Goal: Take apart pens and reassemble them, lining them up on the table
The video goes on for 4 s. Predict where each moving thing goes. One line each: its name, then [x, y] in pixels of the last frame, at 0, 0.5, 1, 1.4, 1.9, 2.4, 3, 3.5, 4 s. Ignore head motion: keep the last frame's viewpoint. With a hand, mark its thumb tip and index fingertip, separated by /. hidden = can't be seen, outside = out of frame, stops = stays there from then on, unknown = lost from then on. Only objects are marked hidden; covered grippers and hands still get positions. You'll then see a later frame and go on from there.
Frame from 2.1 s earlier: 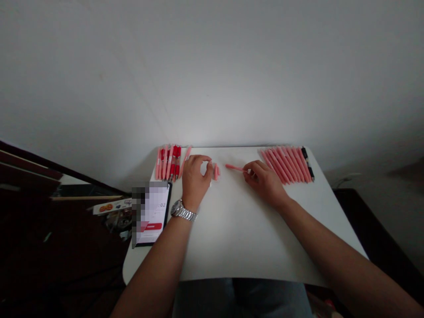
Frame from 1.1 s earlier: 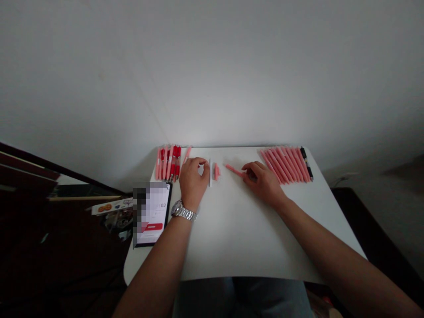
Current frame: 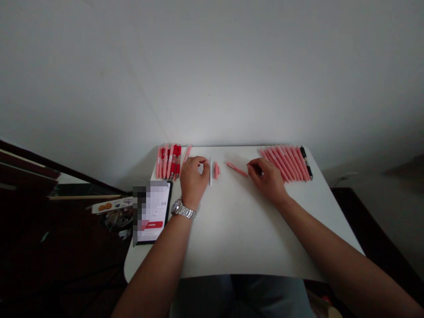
small pink clicker plunger: [219, 170] [219, 170] hidden hidden hidden hidden hidden [222, 168] [218, 160]
left hand: [206, 163]/[208, 163] [207, 163]/[208, 162] [219, 169]/[221, 164] [219, 173]/[222, 166] [219, 174]/[222, 167] [222, 173]/[222, 168] [221, 173]/[222, 168] [223, 170]/[224, 168] [217, 162]/[216, 159]
right hand: [250, 168]/[249, 169] [247, 169]/[245, 169] [242, 172]/[240, 169] stops

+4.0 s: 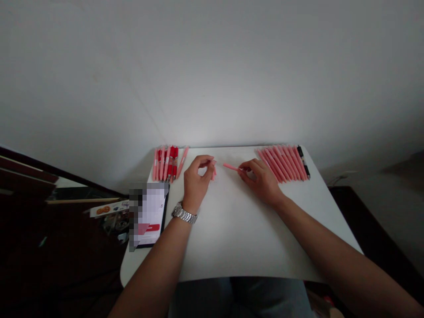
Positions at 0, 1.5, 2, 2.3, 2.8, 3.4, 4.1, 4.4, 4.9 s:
pink pen barrel: [234, 168] [234, 169] [240, 164] [245, 163] [245, 163] [243, 163] stops
left hand: [213, 163]/[213, 160] [218, 165]/[222, 162] [207, 162]/[211, 161] [207, 163]/[211, 162] [208, 164]/[211, 163] [214, 173]/[218, 166] [215, 173]/[217, 167] [216, 173]/[218, 169] [218, 172]/[219, 171]

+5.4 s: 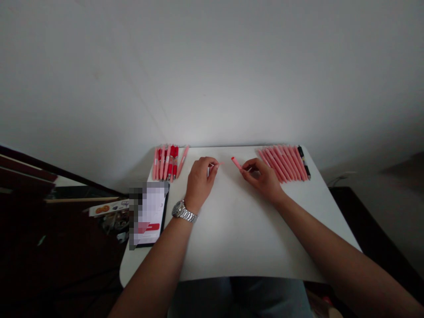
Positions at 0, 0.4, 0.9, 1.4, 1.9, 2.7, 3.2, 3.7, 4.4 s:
pink pen barrel: [238, 165] [237, 167] [235, 169] [235, 169] [234, 170] [246, 161] stops
left hand: [218, 166]/[219, 165] [216, 164]/[217, 162] [218, 164]/[220, 162] [222, 167]/[226, 164] [222, 167]/[222, 167] [212, 163]/[213, 162] [209, 163]/[210, 163] stops

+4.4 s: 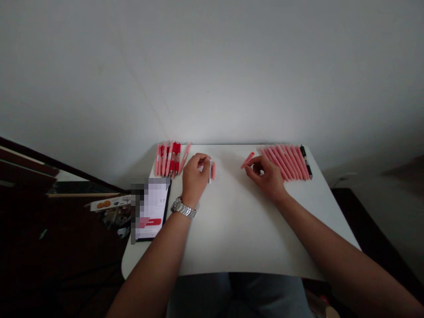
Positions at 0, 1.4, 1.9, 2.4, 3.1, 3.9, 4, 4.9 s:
white ink refill: [210, 173] [210, 173] [210, 173] [210, 173] [210, 173] [205, 164] [205, 164] [203, 161]
left hand: [208, 160]/[211, 160] [208, 160]/[211, 161] [209, 160]/[212, 161] [209, 160]/[212, 161] [210, 165]/[213, 163] [204, 166]/[207, 163] [203, 165]/[205, 163] [201, 165]/[201, 165]
right hand: [246, 168]/[248, 167] [246, 166]/[255, 151] [245, 167]/[250, 153] stops

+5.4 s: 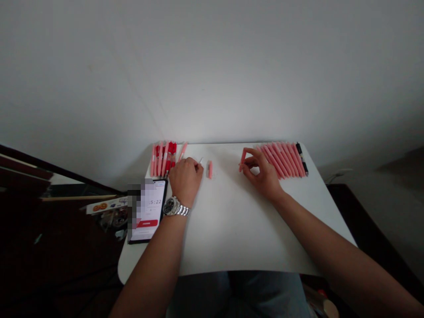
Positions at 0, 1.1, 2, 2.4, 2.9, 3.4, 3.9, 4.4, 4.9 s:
pink pen barrel: [242, 160] [242, 158] [236, 165] stops
white ink refill: [199, 162] [201, 167] [207, 156] [211, 158] [218, 160] stops
left hand: [199, 165]/[197, 168] [195, 156]/[197, 157] [199, 153]/[197, 156] [207, 155]/[205, 158] [219, 160]/[220, 160] [219, 161]/[221, 161] [220, 162]/[222, 162] [222, 162]/[224, 161] [222, 162]/[224, 159]
right hand: [242, 167]/[245, 151] [243, 169]/[242, 151] [241, 170]/[234, 164] stops

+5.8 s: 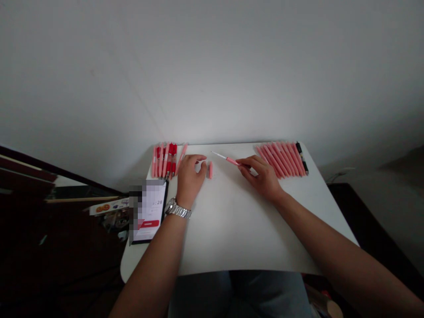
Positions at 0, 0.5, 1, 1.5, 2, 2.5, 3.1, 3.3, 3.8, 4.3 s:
left hand: [204, 164]/[207, 159] [206, 168]/[208, 162] [208, 169]/[210, 163] [213, 170]/[214, 163] [210, 169]/[209, 163] [203, 169]/[199, 170] [196, 171]/[198, 169] [197, 169]/[198, 167] [199, 166]/[198, 168] [201, 163]/[202, 165]

